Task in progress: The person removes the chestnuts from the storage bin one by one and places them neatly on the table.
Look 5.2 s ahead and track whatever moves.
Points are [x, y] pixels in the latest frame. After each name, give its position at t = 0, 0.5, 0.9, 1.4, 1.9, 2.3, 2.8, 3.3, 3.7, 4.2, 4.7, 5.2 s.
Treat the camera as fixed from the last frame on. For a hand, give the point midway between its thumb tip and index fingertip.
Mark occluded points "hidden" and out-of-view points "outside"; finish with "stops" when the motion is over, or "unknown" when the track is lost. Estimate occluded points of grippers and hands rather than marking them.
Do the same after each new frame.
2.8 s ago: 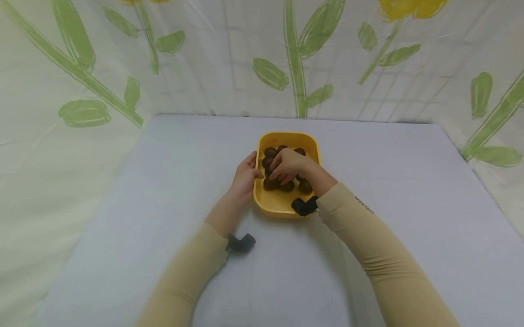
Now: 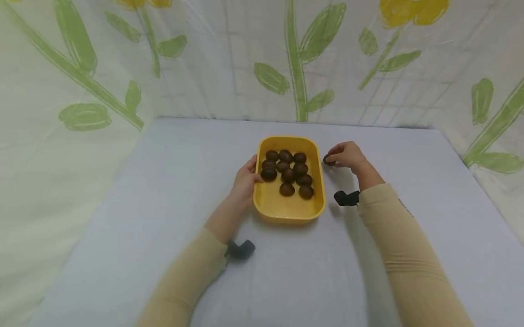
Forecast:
dark brown chestnut: [269, 174] [269, 174] [269, 174] [269, 174] [269, 174] [269, 174] [269, 174] [269, 174] [266, 173] [265, 171] [278, 155] [317, 142]
right hand: [324, 157] [324, 154] [324, 154] [328, 152] [321, 138] [299, 145] [282, 148] [263, 169] [264, 173] [261, 176] [271, 161] [309, 144]

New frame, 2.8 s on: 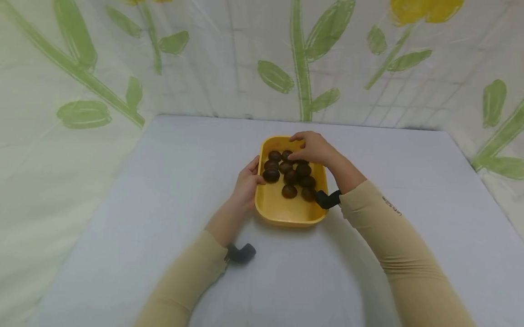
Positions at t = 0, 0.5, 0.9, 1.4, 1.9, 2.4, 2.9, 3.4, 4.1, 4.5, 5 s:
dark brown chestnut: [271, 175] [271, 175] [268, 174] [267, 173] [282, 157] [322, 144] [354, 150] [358, 158] stops
right hand: [285, 149] [265, 170] [266, 174] [263, 177] [274, 162] [314, 146] [346, 151] [352, 158] [352, 159] [354, 145] [316, 136]

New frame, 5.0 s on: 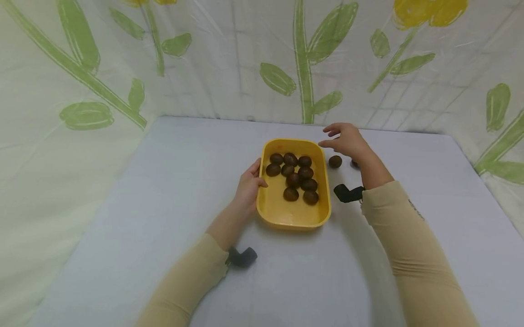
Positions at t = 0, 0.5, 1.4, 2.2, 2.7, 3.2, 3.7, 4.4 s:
brown chestnut: [273, 170] [273, 170] [270, 169] [342, 141] [374, 152] [382, 163] stops
right hand: [319, 138] [279, 156] [265, 171] [335, 141] [367, 150] [378, 160] [380, 164] [352, 138]

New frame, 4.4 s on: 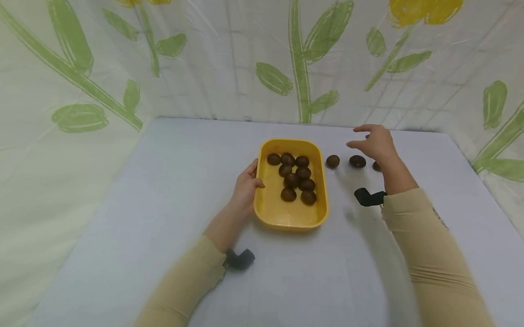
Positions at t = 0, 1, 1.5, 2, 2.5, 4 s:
brown chestnut: [273, 159] [273, 159] [273, 159] [270, 159] [266, 160] [348, 141]
right hand: [349, 137] [277, 160] [269, 154] [267, 160] [264, 164] [342, 141]

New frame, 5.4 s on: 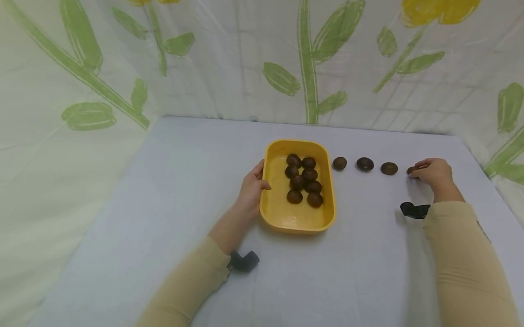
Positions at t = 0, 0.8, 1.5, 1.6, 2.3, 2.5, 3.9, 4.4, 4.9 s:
brown chestnut: [295, 196] [295, 196] [295, 196] [295, 196] [295, 196] [293, 196] [286, 189] [316, 169] [342, 169]
right hand: [411, 171] [364, 140] [297, 166] [292, 171] [283, 192] [283, 198] [282, 194] [312, 172] [337, 174]

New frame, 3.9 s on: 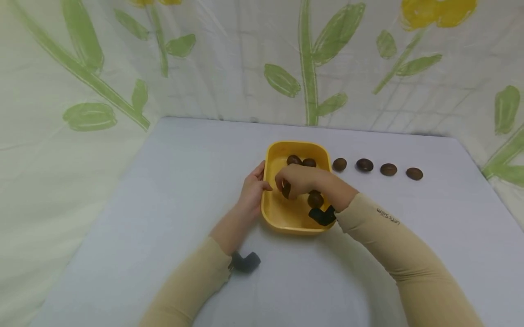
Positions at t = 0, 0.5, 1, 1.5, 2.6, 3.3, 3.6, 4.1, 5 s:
brown chestnut: [287, 189] [317, 169] [343, 169] [343, 178] [344, 186] stops
brown chestnut: [315, 200] [315, 200] [315, 200] [315, 200] [315, 200] [315, 200] [315, 200] [314, 202] [301, 194]
right hand: [283, 195] [313, 172] [337, 175] [338, 183] [325, 161] [298, 192] [300, 194] [305, 204] [297, 202]

